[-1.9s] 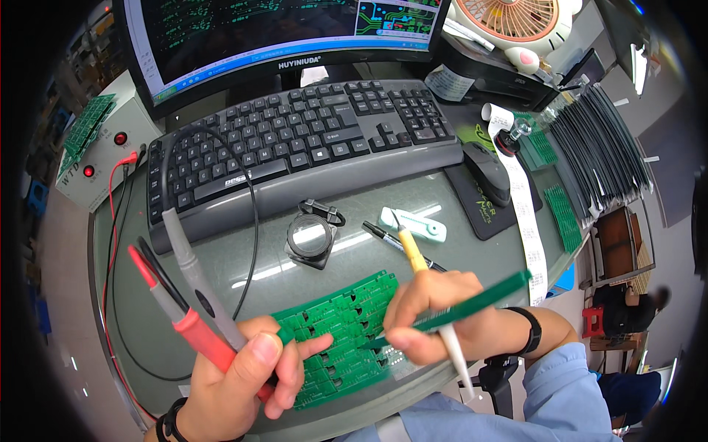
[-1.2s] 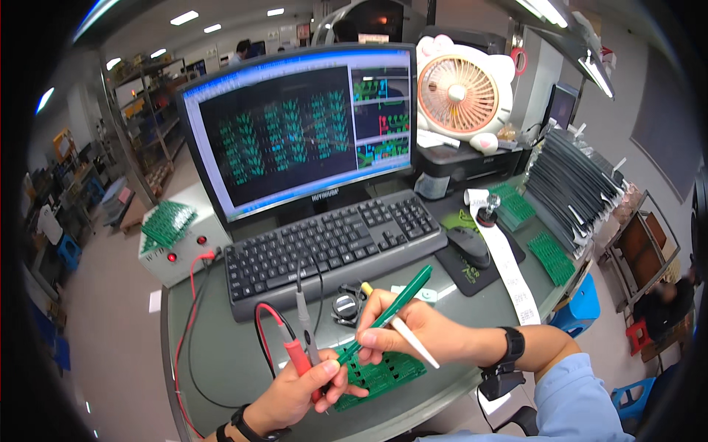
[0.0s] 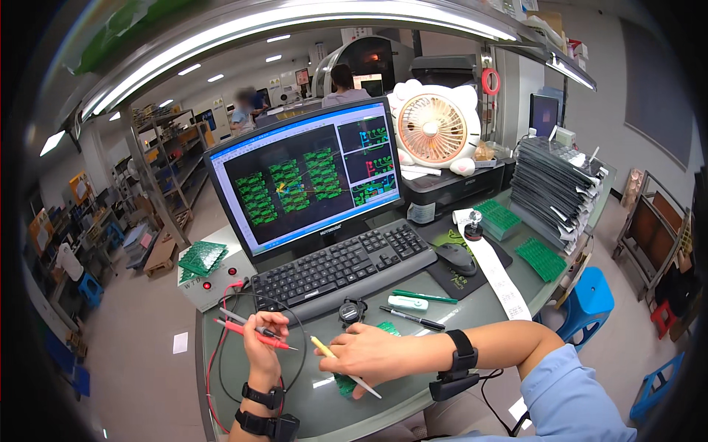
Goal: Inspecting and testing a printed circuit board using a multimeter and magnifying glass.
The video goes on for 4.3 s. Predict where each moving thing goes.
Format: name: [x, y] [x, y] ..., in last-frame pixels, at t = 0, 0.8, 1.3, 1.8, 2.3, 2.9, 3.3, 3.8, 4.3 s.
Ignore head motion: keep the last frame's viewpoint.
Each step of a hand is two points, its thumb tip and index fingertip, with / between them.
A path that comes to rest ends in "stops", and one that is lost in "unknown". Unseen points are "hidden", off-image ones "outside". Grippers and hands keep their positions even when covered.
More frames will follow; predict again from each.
red multimeter probe: [254, 335] [276, 365] [282, 378] [284, 380] [284, 379] [292, 383] [291, 386] [281, 373] [250, 360]
gray multimeter probe: [250, 325] [269, 337] [324, 324] [371, 342] [382, 353] [385, 355] [383, 355] [266, 349] [240, 346]
white craft knife with yellow grip: [346, 368] [359, 324] [339, 323] [372, 344] [375, 352] [374, 353] [373, 353] [342, 343] [405, 268]
green printed circuit board panel: [363, 360] [342, 368] [332, 379] [332, 379] [332, 379] [332, 379] [332, 379] [329, 395] [296, 359]
left hand: [251, 314]/[278, 322] [284, 351]/[307, 367] [292, 360]/[309, 383] [299, 365]/[310, 387] [310, 368]/[310, 376] [321, 377]/[310, 373] [322, 379]/[309, 375] [299, 372]/[303, 375] [248, 342]/[263, 354]
right hand: [363, 394]/[332, 366] [346, 364]/[330, 334] [303, 338]/[322, 333] [343, 359]/[353, 355] [350, 370]/[358, 362] [349, 372]/[358, 364] [349, 372]/[358, 364] [319, 348]/[328, 347] [392, 279]/[397, 271]

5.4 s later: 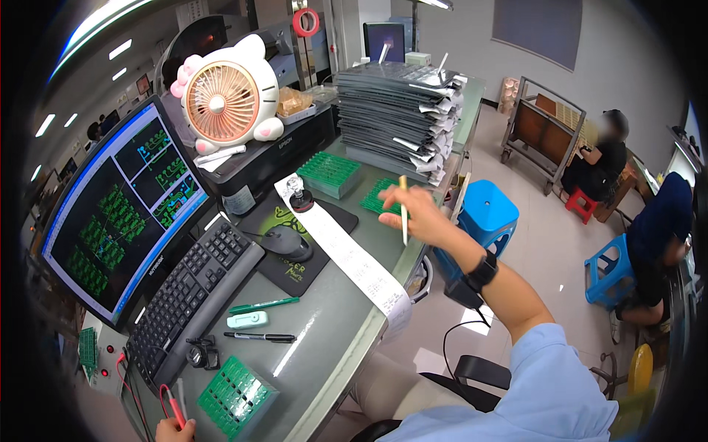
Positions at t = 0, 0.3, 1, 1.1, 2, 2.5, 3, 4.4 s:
red multimeter probe: [178, 413] [201, 423] [201, 423] [201, 423] [201, 423] [198, 416] [135, 417] [223, 401]
gray multimeter probe: [181, 400] [195, 393] [195, 393] [195, 393] [195, 393] [199, 393] hidden [203, 390]
white craft knife with yellow grip: [404, 210] [406, 278] [401, 237] [401, 242] [375, 264] [203, 296] [213, 309] [229, 235]
left hand: [191, 422]/[194, 438] [188, 425]/[191, 435] [382, 320]/[363, 286] [387, 324]/[368, 289] [345, 381]/[327, 349] [206, 419]/[193, 420] [120, 404]/[132, 415] [240, 397]/[237, 388]
right hand: [382, 227]/[388, 208] [387, 291]/[373, 276] [378, 249]/[377, 251] [379, 256]/[380, 254] [341, 265]/[329, 256] [170, 306]/[168, 295] [186, 305]/[185, 291] [218, 235]/[222, 233]

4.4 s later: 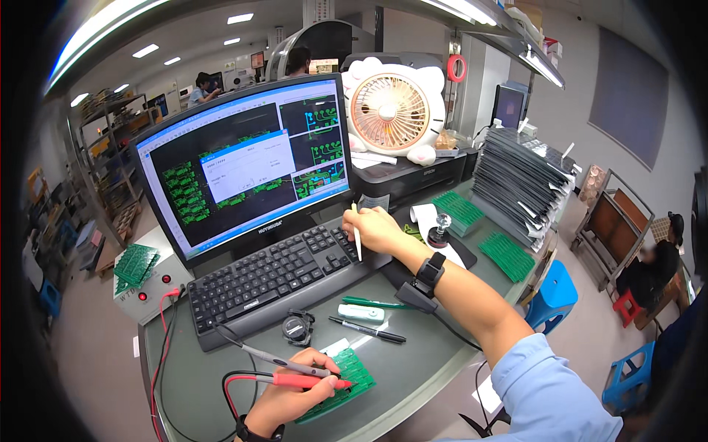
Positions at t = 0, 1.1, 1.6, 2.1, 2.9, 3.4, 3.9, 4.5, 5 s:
red multimeter probe: [309, 381] [312, 380] [226, 341] [247, 343] [230, 347] [298, 379] [299, 381] [288, 379] [291, 378]
gray multimeter probe: [288, 364] [286, 364] [204, 333] [225, 330] [218, 338] [265, 358] stops
white craft knife with yellow grip: [356, 232] [369, 221] [354, 319] [344, 372] [329, 342] [339, 320] [338, 318] [391, 253] [362, 240]
left hand: [334, 382]/[332, 372] [336, 382]/[337, 372] [222, 324]/[242, 327] [240, 326]/[257, 328] [216, 325]/[235, 327] [295, 370]/[290, 368] [298, 371]/[294, 370] [305, 367]/[303, 367] [310, 366]/[308, 367]
right hand: [346, 228]/[349, 228] [358, 214]/[367, 217] [328, 336]/[326, 319] [346, 407]/[316, 365] [302, 347]/[306, 330] [313, 309]/[313, 291] [314, 303]/[315, 293] [354, 235]/[343, 229] [345, 234]/[349, 235]

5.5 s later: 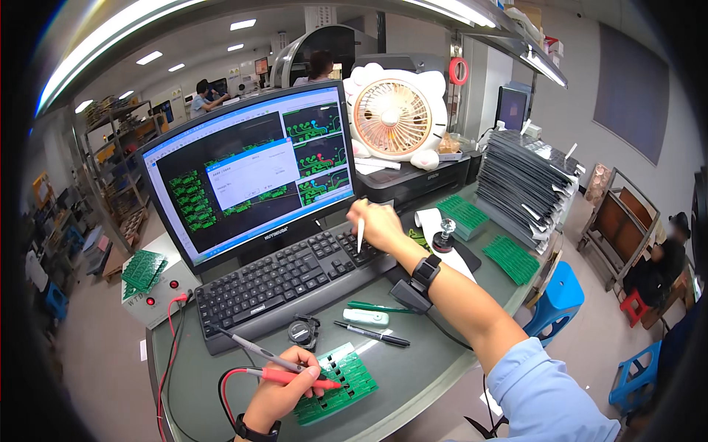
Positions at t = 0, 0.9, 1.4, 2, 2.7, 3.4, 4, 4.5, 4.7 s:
white craft knife with yellow grip: [362, 227] [364, 224] [316, 246] [312, 246] [361, 235] [363, 241] [369, 235] [353, 232] [324, 235]
left hand: [317, 368]/[315, 370] [319, 369]/[318, 369] [310, 364]/[309, 368] [306, 369]/[304, 371] [310, 368]/[307, 370] [315, 368]/[313, 369] [315, 366]/[313, 368] [313, 367]/[310, 369] [303, 367]/[299, 369]
right hand: [350, 217]/[355, 217] [359, 218]/[365, 213] [317, 238]/[318, 227] [318, 237]/[318, 225] [349, 224]/[352, 228] [350, 232]/[355, 230] [357, 230]/[361, 230] [344, 224]/[347, 216] [330, 223]/[332, 215]

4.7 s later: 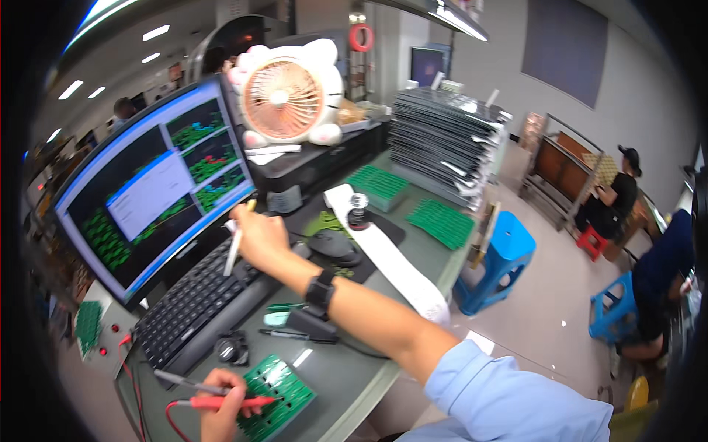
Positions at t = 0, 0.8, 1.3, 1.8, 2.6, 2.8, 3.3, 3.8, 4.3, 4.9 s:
red multimeter probe: [230, 402] [233, 402] [236, 404] [239, 400] [240, 400] [246, 395] [189, 381] [172, 372] [159, 372] [199, 409]
gray multimeter probe: [197, 385] [201, 386] [202, 386] [206, 382] [210, 382] [213, 376] [162, 370] [154, 365] [141, 367] [186, 378]
white craft knife with yellow grip: [237, 240] [233, 247] [268, 226] [281, 231] [274, 230] [277, 234] [288, 254] [266, 415] [239, 357] [272, 361]
left hand: [241, 386]/[239, 388] [242, 388]/[242, 390] [248, 386]/[246, 387] [251, 386]/[250, 388] [253, 386]/[254, 387] [257, 382]/[259, 382] [181, 362]/[197, 366] [156, 357]/[175, 357] [141, 356]/[162, 360] [204, 392]/[228, 412]
right hand: [240, 227]/[240, 217] [229, 233]/[231, 230] [260, 218]/[264, 219] [273, 229]/[273, 228] [264, 224]/[269, 223] [266, 226]/[270, 225] [271, 256]/[276, 250] [279, 436]/[237, 407] [231, 408]/[196, 367] [232, 383]/[221, 365]

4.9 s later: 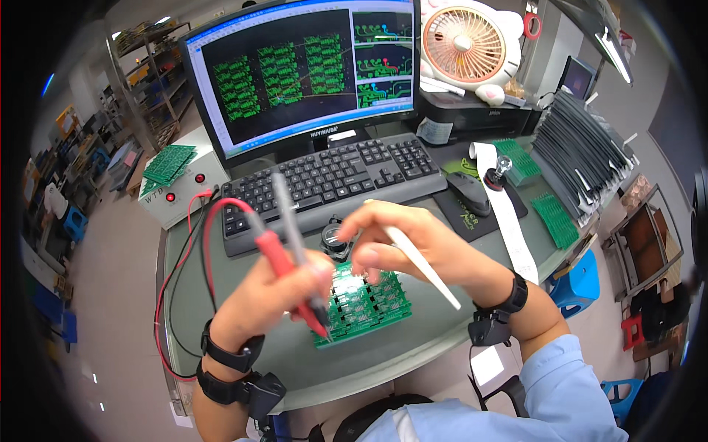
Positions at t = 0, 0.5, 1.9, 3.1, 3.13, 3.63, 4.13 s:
red multimeter probe: [290, 282] [283, 268] [304, 301] stops
gray multimeter probe: [295, 241] [402, 251] [407, 272] [293, 260] stops
white craft knife with yellow grip: [414, 256] [435, 240] [419, 292] [438, 270] [435, 278] [437, 322] [437, 326]
left hand: [317, 262]/[319, 297] [284, 233]/[303, 276] [342, 299]/[322, 283] [343, 304]/[339, 292] [344, 305]/[338, 293] [346, 303]/[333, 292] [345, 303]/[333, 294]
right hand: [357, 263]/[344, 243] [380, 239]/[387, 250] [373, 298]/[388, 287] [393, 280]/[369, 280] [401, 289]/[374, 294] [381, 331]/[397, 320] [381, 328]/[399, 318]

